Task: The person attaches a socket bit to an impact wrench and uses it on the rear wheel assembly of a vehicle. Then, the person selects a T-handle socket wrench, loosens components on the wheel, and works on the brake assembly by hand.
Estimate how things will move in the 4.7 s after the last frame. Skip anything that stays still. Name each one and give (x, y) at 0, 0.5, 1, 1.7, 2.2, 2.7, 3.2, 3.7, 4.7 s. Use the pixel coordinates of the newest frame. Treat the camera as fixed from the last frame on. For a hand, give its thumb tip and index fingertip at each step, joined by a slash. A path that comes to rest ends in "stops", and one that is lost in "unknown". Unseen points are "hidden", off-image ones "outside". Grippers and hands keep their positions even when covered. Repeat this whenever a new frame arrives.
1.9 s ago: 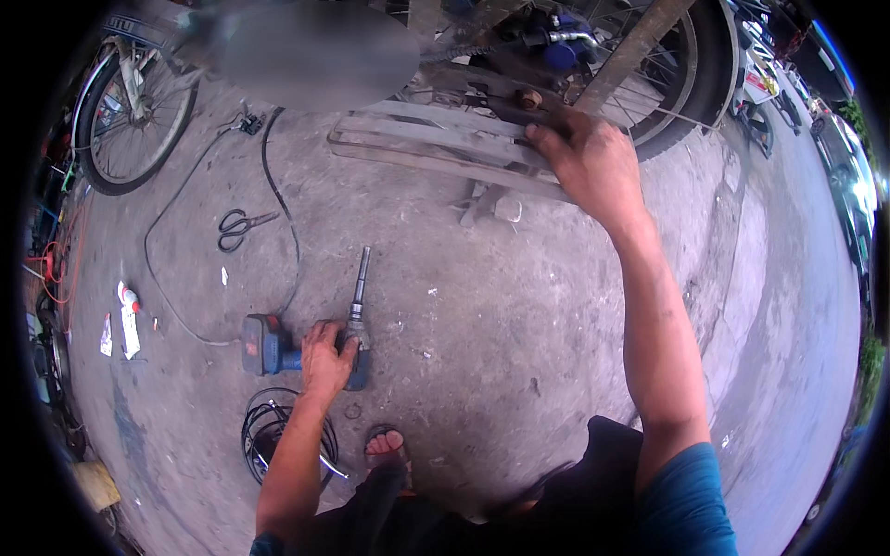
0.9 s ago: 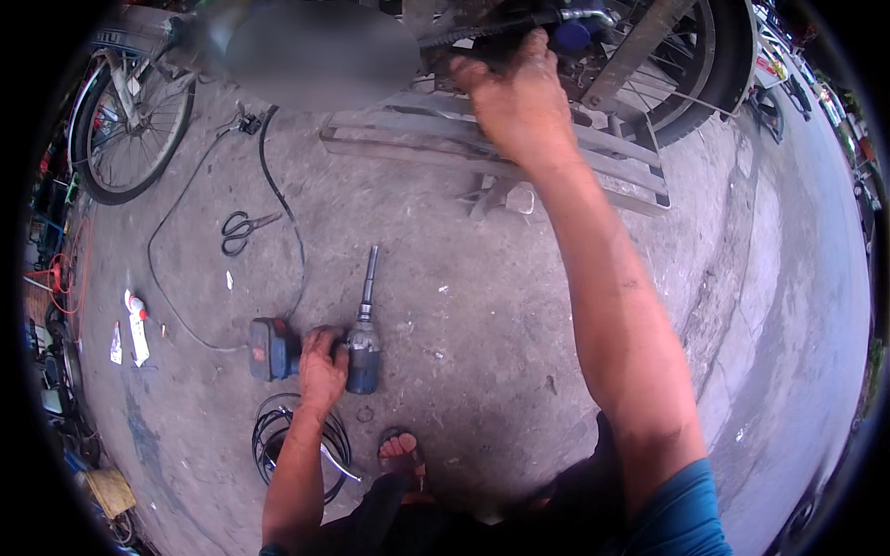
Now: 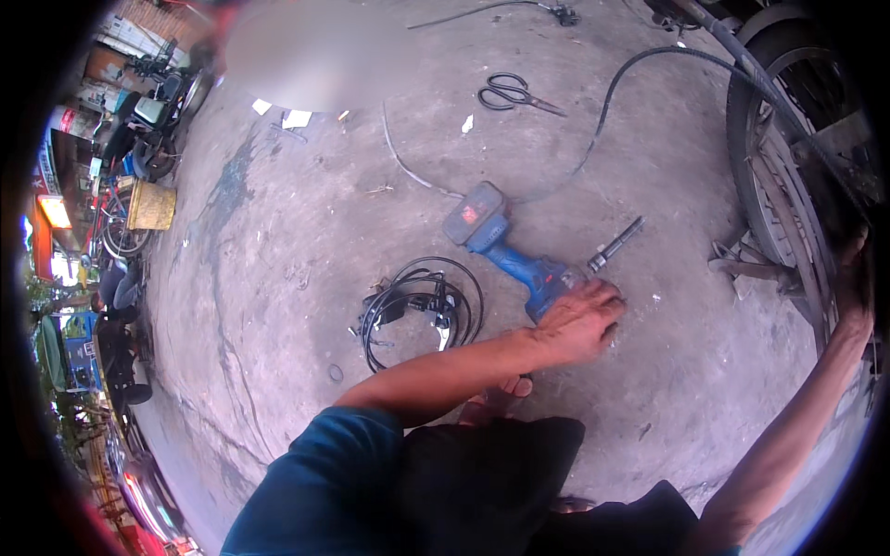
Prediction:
small dark metal part: hidden hidden hidden hidden (596, 385) outside (216, 532) (138, 471) hidden
left hand: (608, 328)/(616, 308) (600, 339)/(608, 322) (592, 382)/(607, 366) (596, 383)/(605, 364) (607, 385)/(618, 366) outside outside (138, 475)/(147, 477) unknown
right hand: (869, 233)/(859, 217) (860, 228)/(858, 221) (860, 218)/(860, 215) (863, 250)/(857, 232) (778, 286)/(825, 238) (670, 434)/(703, 402) outside outside/(423, 548) unknown

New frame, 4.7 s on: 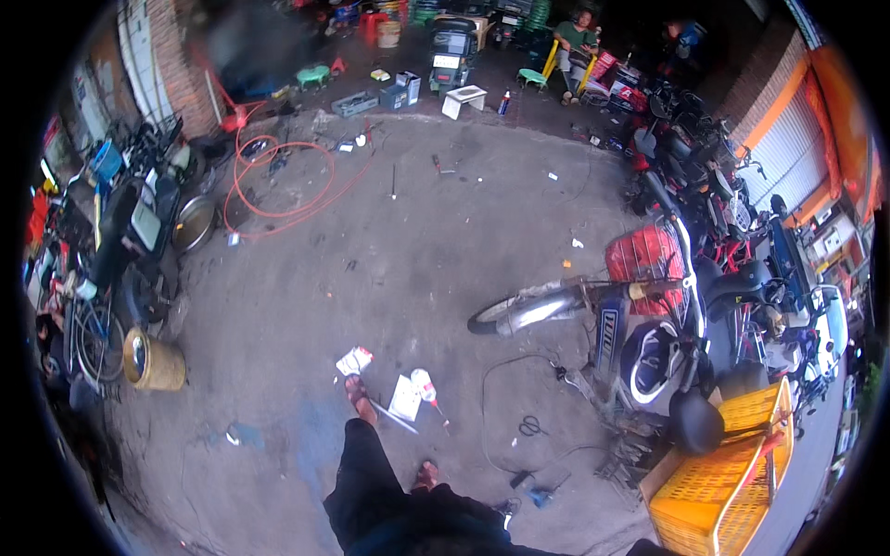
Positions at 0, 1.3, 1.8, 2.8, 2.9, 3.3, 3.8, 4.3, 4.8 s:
left hand: (358, 537)/(360, 537) (349, 222)/(351, 234) (365, 153)/(365, 163) (355, 102)/(351, 109) (366, 99)/(363, 105) (369, 108)/(367, 114) (358, 116)/(356, 121) (353, 124)/(353, 125) (389, 104)/(387, 111)
right hand: (520, 511)/(518, 510) (522, 211)/(509, 222) (468, 132)/(465, 139) (431, 90)/(432, 93) (436, 89)/(437, 93) (428, 100)/(429, 103) (435, 99)/(436, 102) (424, 93)/(424, 96) (453, 96)/(454, 99)

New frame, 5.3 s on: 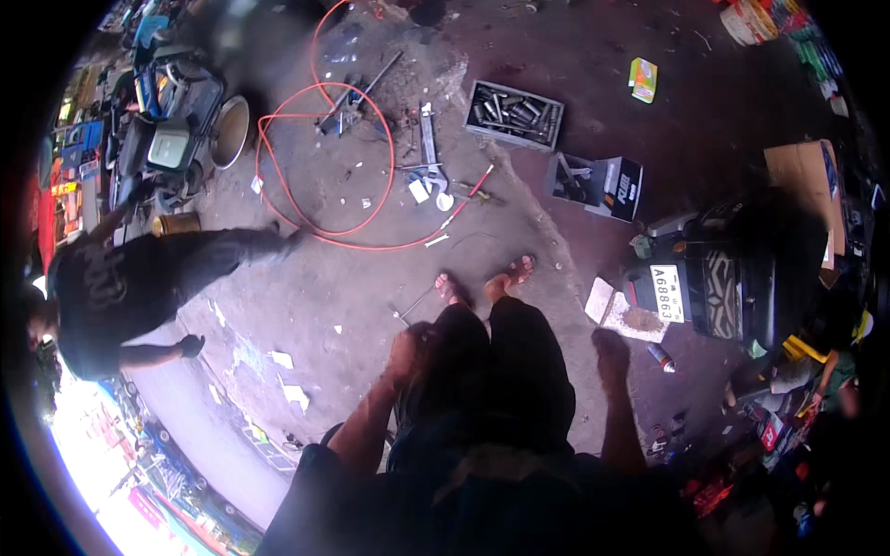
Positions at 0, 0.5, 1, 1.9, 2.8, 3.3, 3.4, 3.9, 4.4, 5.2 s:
small dark metal part: hidden (384, 357) (408, 401) (408, 427) (399, 411) (436, 415) (448, 415) (461, 431) (493, 414) hidden
left hand: (437, 342)/(432, 334) (397, 369)/(395, 361) (421, 400)/(422, 396) (414, 424)/(417, 420) (408, 407)/(411, 404) (441, 411)/(444, 406) (451, 411)/(454, 406) (461, 427)/(465, 422) (488, 411)/(496, 406) (208, 475)/(202, 473)
right hand: (598, 336)/(596, 333) (538, 308)/(548, 289) (555, 291)/(561, 280) (488, 294)/(496, 284) (525, 284)/(531, 276) (535, 245)/(539, 240) (527, 231)/(532, 225) (410, 259)/(414, 251) (364, 265)/(370, 262) (301, 262)/(306, 254)

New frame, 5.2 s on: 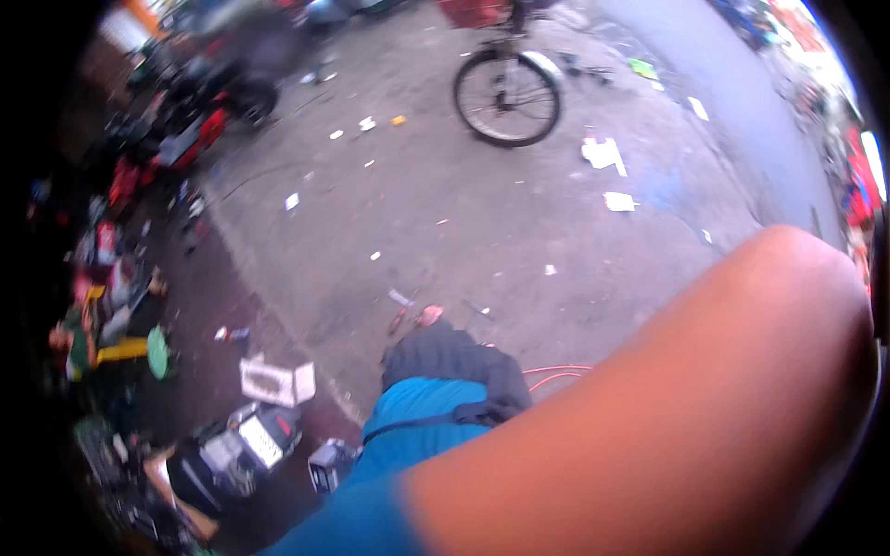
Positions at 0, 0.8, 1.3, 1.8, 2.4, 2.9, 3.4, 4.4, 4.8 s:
small dark metal part: hidden hidden (382, 277) (366, 284) (383, 270) (428, 284) (463, 246) (584, 239) (611, 273)
left hand: (647, 480)/(662, 473) (660, 458)/(688, 454) (382, 290)/(381, 282) (374, 297)/(373, 293) (388, 282)/(386, 277) (436, 298)/(432, 291) (463, 255)/(460, 256) (578, 247)/(575, 246) (603, 277)/(599, 276)
right hand: (564, 421)/(561, 423) (533, 406)/(535, 405) (514, 414)/(514, 418) (508, 414)/(510, 415) (478, 443)/(475, 442) (567, 424)/(563, 424) (507, 439)/(504, 438) (443, 379)/(439, 372) (448, 407)/(448, 407)

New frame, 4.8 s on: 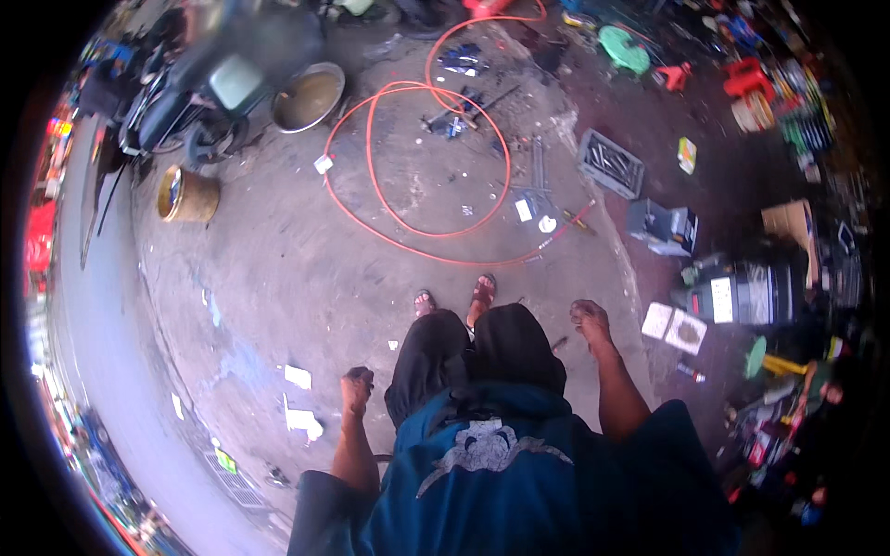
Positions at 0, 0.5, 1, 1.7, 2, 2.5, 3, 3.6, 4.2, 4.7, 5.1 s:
small dark metal part: (357, 373) (332, 317) (362, 293) (477, 223) hidden hidden hidden hidden hidden hidden hidden
left hand: (369, 374)/(370, 371) (345, 320)/(346, 320) (374, 299)/(375, 298) (484, 235)/(478, 232) (468, 238)/(470, 235) (503, 200)/(499, 201) (472, 186)/(480, 186) (522, 150)/(524, 151) (618, 215)/(617, 214) (597, 212)/(598, 212) (589, 274)/(589, 273)
right hand: (575, 310)/(573, 306) (534, 397)/(531, 396) (533, 386)/(536, 383) (602, 369)/(597, 364) (560, 397)/(556, 397) (613, 337)/(607, 336) (583, 346)/(579, 346) (535, 343)/(535, 341) (454, 325)/(448, 320) (419, 264)/(416, 260) (394, 322)/(392, 319)

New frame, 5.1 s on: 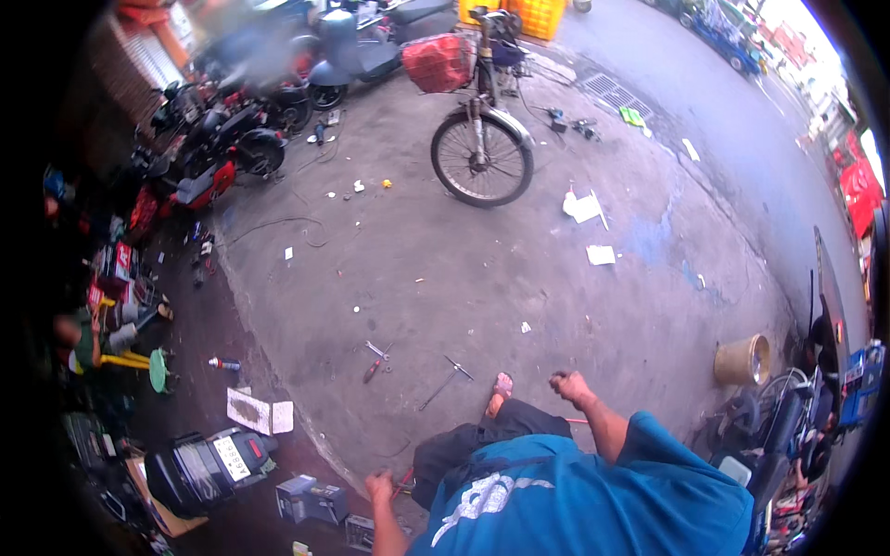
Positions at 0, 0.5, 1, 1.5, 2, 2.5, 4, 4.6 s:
small dark metal part: hidden (390, 380) (401, 292) (421, 259) (483, 218) (522, 187) (654, 213) (717, 244)
left hand: (389, 471)/(387, 471) (401, 381)/(397, 383) (410, 295)/(405, 295) (430, 265)/(428, 267) (492, 223)/(488, 226) (526, 195)/(524, 198) (654, 219)/(650, 220) (715, 249)/(713, 247)
right hand: (550, 382)/(551, 381) (585, 434)/(582, 439) (584, 345)/(580, 349) (580, 358)/(576, 363) (650, 278)/(646, 287) (575, 366)/(568, 372) (641, 358)/(635, 358) (651, 335)/(643, 337)

